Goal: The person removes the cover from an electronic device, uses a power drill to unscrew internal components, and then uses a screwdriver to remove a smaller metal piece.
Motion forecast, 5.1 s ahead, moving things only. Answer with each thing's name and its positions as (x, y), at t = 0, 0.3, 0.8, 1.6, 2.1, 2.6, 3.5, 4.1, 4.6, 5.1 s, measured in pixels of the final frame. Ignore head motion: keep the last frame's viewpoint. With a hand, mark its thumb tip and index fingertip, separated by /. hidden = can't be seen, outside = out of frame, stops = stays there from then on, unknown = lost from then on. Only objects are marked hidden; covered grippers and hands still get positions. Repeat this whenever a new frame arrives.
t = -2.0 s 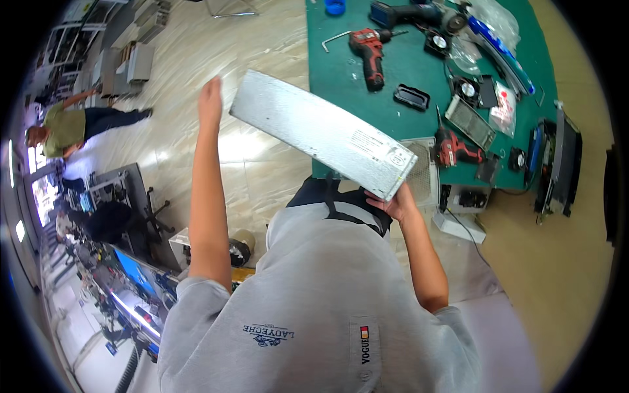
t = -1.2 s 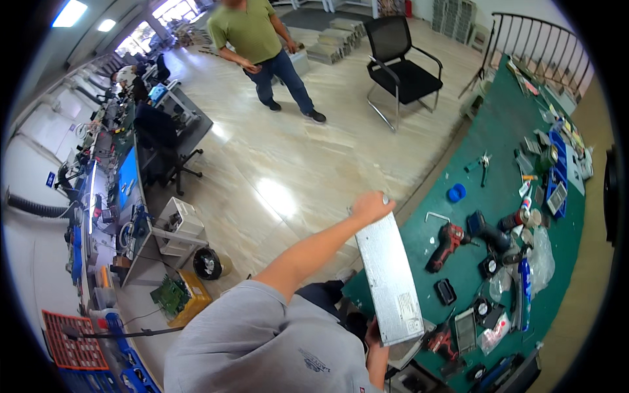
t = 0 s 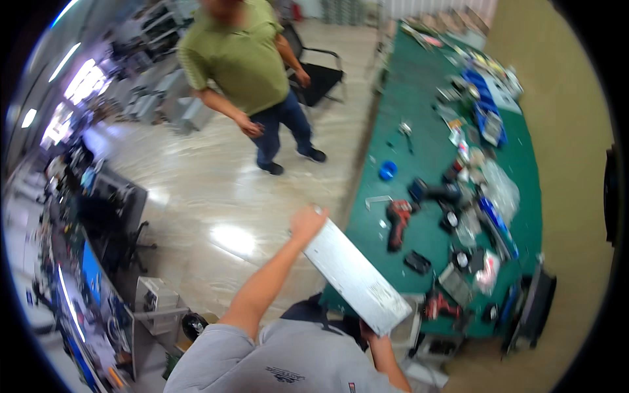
metal power supply unit with two fans: (354, 275) (351, 277) (351, 279) (344, 300) (417, 324) (422, 327) (405, 306) (403, 308) (401, 303) (392, 299)
gray metal cover plate: hidden hidden hidden hidden hidden hidden (429, 323) (428, 321) (437, 324) (444, 329)
left hand: (325, 208)/(314, 211) (325, 208)/(310, 207) (324, 211)/(310, 217) (287, 252)/(291, 245) (347, 279)/(355, 283) (355, 292)/(357, 292) (368, 307)/(380, 276) (387, 312)/(388, 275) (385, 306)/(386, 275) (374, 303)/(373, 275)
right hand: (365, 315)/(364, 305) (383, 307)/(375, 301) (388, 310)/(378, 300) (396, 334)/(387, 328) (479, 349)/(473, 345) (488, 333)/(484, 328) (455, 290)/(443, 296) (417, 327)/(419, 320) (440, 333)/(440, 338) (453, 340)/(450, 347)

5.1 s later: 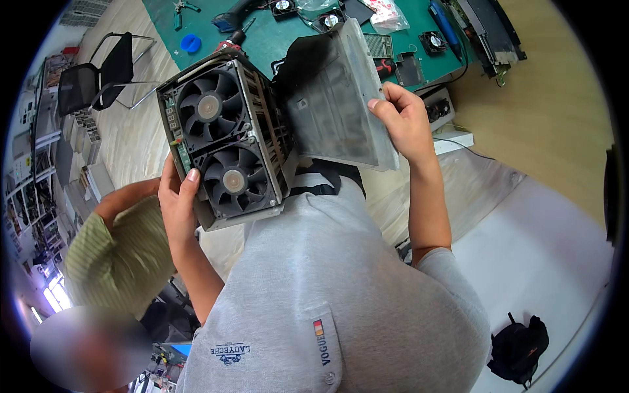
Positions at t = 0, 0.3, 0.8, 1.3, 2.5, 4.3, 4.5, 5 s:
metal power supply unit with two fans: (228, 140) (286, 79) (239, 98) (200, 134) (206, 151) (220, 151) (220, 151) (204, 162)
gray metal cover plate: (339, 98) (344, 99) (343, 107) (360, 105) (445, 151) (157, 250) (174, 220) (155, 197)
long gray insulating strip: hidden hidden (285, 134) (227, 161) (229, 178) (247, 175) (247, 175) (227, 185)
left hand: (193, 172)/(185, 145) (191, 176)/(184, 152) (152, 201)/(155, 191) (145, 196)/(156, 190) (188, 175)/(197, 168) (120, 248)/(135, 236) (131, 237)/(146, 228) (120, 237)/(131, 230)
right hand: (371, 101)/(382, 112) (375, 103)/(392, 117) (381, 116)/(390, 124) (409, 112)/(404, 110) (516, 261)/(518, 238) (201, 247)/(198, 248) (194, 240)/(191, 241) (245, 171)/(268, 174)

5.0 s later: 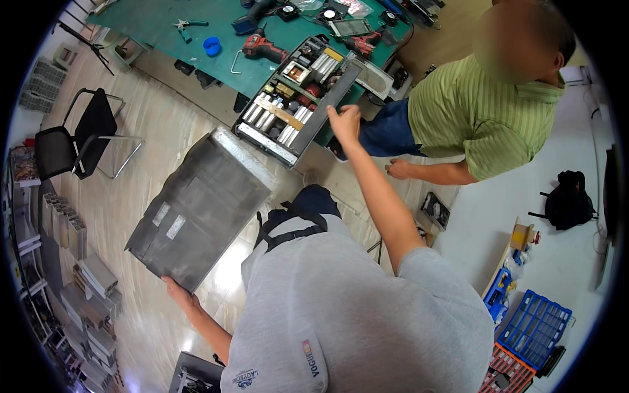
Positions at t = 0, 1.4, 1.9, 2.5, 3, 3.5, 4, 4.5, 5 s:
gray metal cover plate: (200, 209) (189, 250) (189, 248) (190, 246) (191, 248) (197, 251) stops
left hand: (162, 275)/(172, 268) (178, 294)/(191, 298) (178, 291)/(192, 293) (178, 289)/(192, 291) (178, 290)/(194, 291) (182, 289)/(196, 293) (181, 285)/(195, 293) stops
right hand: (324, 110)/(339, 112) (340, 120)/(341, 118) (339, 120)/(340, 118) (337, 119)/(338, 117) (338, 120)/(336, 116) (333, 119)/(336, 116) (289, 116)/(299, 99) (253, 118)/(265, 110) (257, 114)/(266, 113)

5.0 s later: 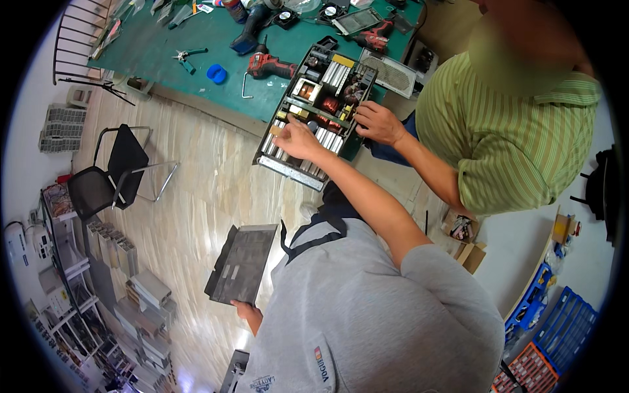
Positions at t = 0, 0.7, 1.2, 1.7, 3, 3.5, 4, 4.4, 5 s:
gray metal cover plate: (242, 265) (236, 267) (215, 243) (181, 212) (156, 175) (156, 173) (155, 170) (149, 167) (124, 131)
left hand: (227, 299)/(242, 303) (227, 298)/(241, 301) (202, 275)/(214, 284) (164, 248)/(177, 259) (137, 189)/(147, 203) (135, 185)/(144, 200) (135, 183)/(143, 197) (134, 189)/(143, 203) (116, 175)/(127, 174)
right hand: (276, 141)/(285, 136) (306, 185)/(308, 179) (268, 186)/(271, 183) (271, 142)/(275, 140) (315, 106)/(334, 111) (325, 108)/(342, 110) (362, 116)/(364, 119) (315, 102)/(324, 106) (252, 158)/(259, 159)

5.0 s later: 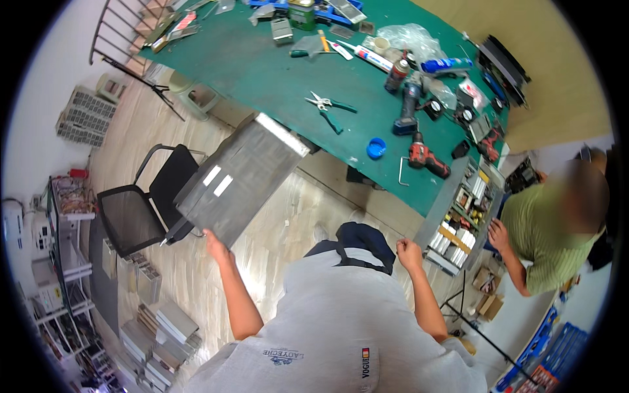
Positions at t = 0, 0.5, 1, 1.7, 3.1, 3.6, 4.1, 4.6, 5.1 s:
gray metal cover plate: (241, 182) (251, 128) (258, 89) (266, 89) stops
white mesh grille panel: (494, 176) (494, 176) (494, 176) (494, 176) (499, 147) (342, 95) (275, 91) (264, 96) (260, 93)
left hand: (204, 228)/(213, 226) (223, 175)/(234, 176) (233, 135)/(245, 139) (254, 152)/(262, 160) (287, 141)/(287, 149) (328, 109)/(337, 126) (250, 113)/(257, 115) (239, 109)/(247, 115) (236, 114)/(237, 123)
right hand: (398, 242)/(399, 243) (397, 213)/(397, 214) (378, 217)/(380, 220) (420, 181)/(421, 183) (503, 158)/(505, 154) (350, 123)/(355, 114) (285, 122)/(294, 112) (351, 216)/(359, 219) (383, 237)/(386, 241)

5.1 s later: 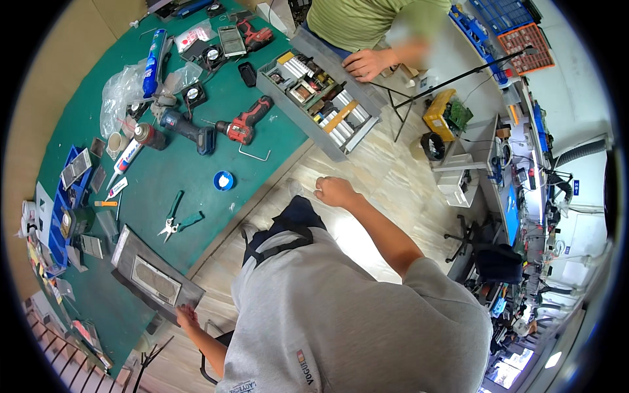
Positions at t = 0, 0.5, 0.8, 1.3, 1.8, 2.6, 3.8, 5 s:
long gray insulating strip: (337, 74) (324, 83) (319, 88) (209, 131) (151, 281) stops
left hand: (174, 303)/(182, 301) (224, 209)/(231, 214) (312, 147)/(309, 154) (243, 193)/(245, 200) (170, 302)/(173, 306) (220, 220)/(212, 214) (248, 242)/(245, 242) (222, 245)/(223, 242)
right hand: (318, 193)/(322, 188) (370, 111)/(380, 104) (344, 126)/(342, 128) (285, 174)/(280, 168) (282, 204)/(282, 199) (325, 145)/(329, 141) (271, 152)/(271, 143) (255, 84)/(254, 80)

